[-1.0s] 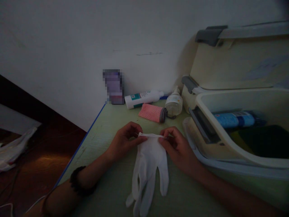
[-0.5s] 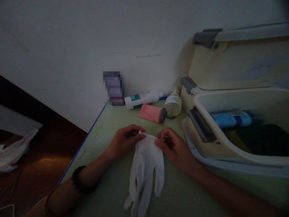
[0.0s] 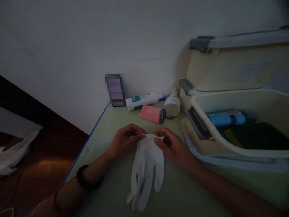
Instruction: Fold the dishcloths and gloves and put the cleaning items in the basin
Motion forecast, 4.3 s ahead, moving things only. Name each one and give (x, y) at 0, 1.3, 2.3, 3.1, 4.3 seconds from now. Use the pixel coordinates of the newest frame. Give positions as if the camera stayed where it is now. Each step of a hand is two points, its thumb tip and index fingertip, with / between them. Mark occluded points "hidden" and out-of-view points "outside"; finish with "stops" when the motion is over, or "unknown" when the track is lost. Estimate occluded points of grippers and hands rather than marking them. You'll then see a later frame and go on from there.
white glove: (148, 159) (149, 159) (150, 159) (150, 157) (152, 151)
left hand: (145, 137)/(142, 135) (145, 140)/(146, 139) (147, 139)/(146, 137) (147, 138)/(147, 138) (149, 142)/(151, 139)
right hand: (154, 139)/(154, 135) (155, 141)/(152, 141) (154, 142)/(154, 142) (157, 140)/(155, 142) (162, 142)/(165, 134)

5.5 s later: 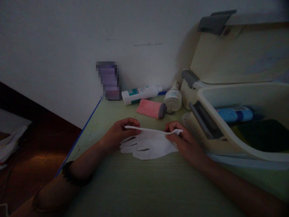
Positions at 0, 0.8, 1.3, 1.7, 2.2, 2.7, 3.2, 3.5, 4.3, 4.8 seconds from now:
white glove: (151, 143) (152, 152) (151, 151) (152, 151) (153, 151) (153, 151) (149, 136) (150, 137) (148, 135) (149, 137)
left hand: (142, 133)/(138, 127) (146, 145)/(147, 136) (145, 143)/(145, 135) (146, 144)/(140, 144) (145, 141)/(142, 143) (146, 141)/(143, 140) (133, 122)/(132, 116) (146, 141)/(149, 128) (131, 135)/(134, 132) (141, 136)/(144, 123)
right hand: (167, 135)/(171, 134) (160, 135)/(160, 138) (158, 138)/(158, 138) (159, 137)/(159, 138) (160, 137)/(160, 138) (160, 138)/(160, 140) (167, 134)/(167, 120) (157, 145)/(153, 130) (153, 164)/(143, 149) (154, 148)/(154, 128)

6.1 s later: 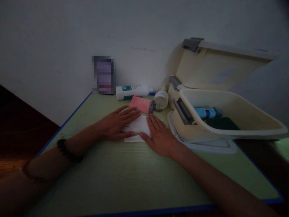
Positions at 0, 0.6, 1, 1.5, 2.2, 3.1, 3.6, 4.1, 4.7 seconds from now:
white glove: (140, 127) (142, 132) stops
pink dishcloth with gray trim: (142, 105) (142, 105) (143, 105) (139, 102) (134, 112) (136, 109) (130, 104) (127, 103) (118, 97)
left hand: (133, 134)/(141, 115) (131, 129)/(140, 112) (137, 111)/(139, 106) (127, 97)/(128, 98) (138, 119)/(132, 120) (131, 103)/(129, 110) (117, 88)/(122, 93) (103, 84)/(102, 90) (132, 118)/(138, 118)
right hand: (140, 134)/(148, 118) (139, 132)/(146, 116) (139, 132)/(145, 117) (142, 128)/(145, 123) (137, 126)/(137, 127) (144, 117)/(145, 123) (152, 113)/(149, 110) (150, 116)/(149, 111) (136, 139)/(142, 121)

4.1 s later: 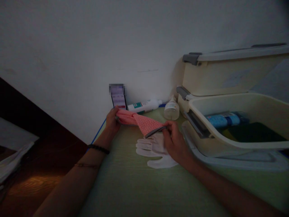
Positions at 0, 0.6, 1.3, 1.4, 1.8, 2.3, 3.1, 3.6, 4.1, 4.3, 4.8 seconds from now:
white glove: (158, 149) (159, 149) (162, 142) (161, 143) (157, 146) (162, 148) (157, 147) (157, 144) stops
pink dishcloth with gray trim: (140, 122) (132, 118) stops
left hand: (119, 106)/(118, 111) (146, 134)/(152, 133) (148, 146)/(152, 135) (149, 152)/(153, 137) (147, 146)/(149, 131) (157, 161)/(160, 139) (141, 141)/(147, 141) (151, 156)/(154, 139) (143, 143)/(146, 140) (141, 141)/(142, 142) (140, 141)/(143, 136)
right hand: (164, 130)/(161, 125) (153, 154)/(157, 135) (160, 147)/(161, 132) (162, 147)/(164, 133) (158, 155)/(160, 137) (168, 146)/(162, 136) unknown

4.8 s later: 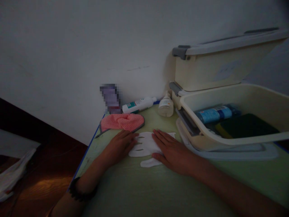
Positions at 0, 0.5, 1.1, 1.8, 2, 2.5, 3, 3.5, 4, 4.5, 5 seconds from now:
left hand: (136, 142)/(139, 137) (141, 149)/(147, 141) (140, 153)/(140, 151) (144, 161)/(148, 155) (143, 155)/(147, 154) (142, 150)/(145, 149) (143, 151)/(145, 151) (141, 148)/(145, 140) (141, 149)/(146, 148) (131, 148)/(140, 147) (140, 151)/(147, 149)
right hand: (153, 155)/(152, 136) (152, 153)/(153, 135) (153, 154)/(153, 136) (153, 156)/(153, 155) (154, 152)/(153, 154) (153, 152)/(151, 150) (153, 151)/(152, 150) (154, 147)/(146, 145) (161, 145)/(154, 146) (166, 143)/(157, 145) (165, 143)/(155, 147)

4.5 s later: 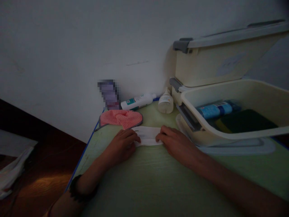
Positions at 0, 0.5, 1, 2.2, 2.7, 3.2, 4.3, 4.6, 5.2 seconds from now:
white glove: (148, 136) (148, 137) (148, 137) (146, 136) (149, 128) (146, 129) (153, 131) stops
left hand: (130, 144)/(139, 144) (140, 147)/(147, 146) (140, 149)/(143, 146) (141, 147)/(142, 145) (146, 137)/(148, 135) (145, 135)/(149, 135) (146, 136)/(150, 136) (147, 139)/(151, 137) (151, 142)/(152, 141)
right hand: (166, 139)/(156, 142) (165, 139)/(155, 144) (161, 144)/(159, 147) (157, 142)/(153, 141) (158, 134)/(154, 133) (160, 138)/(152, 134) (162, 139)/(159, 141) (162, 138)/(158, 139) (163, 139)/(161, 140)

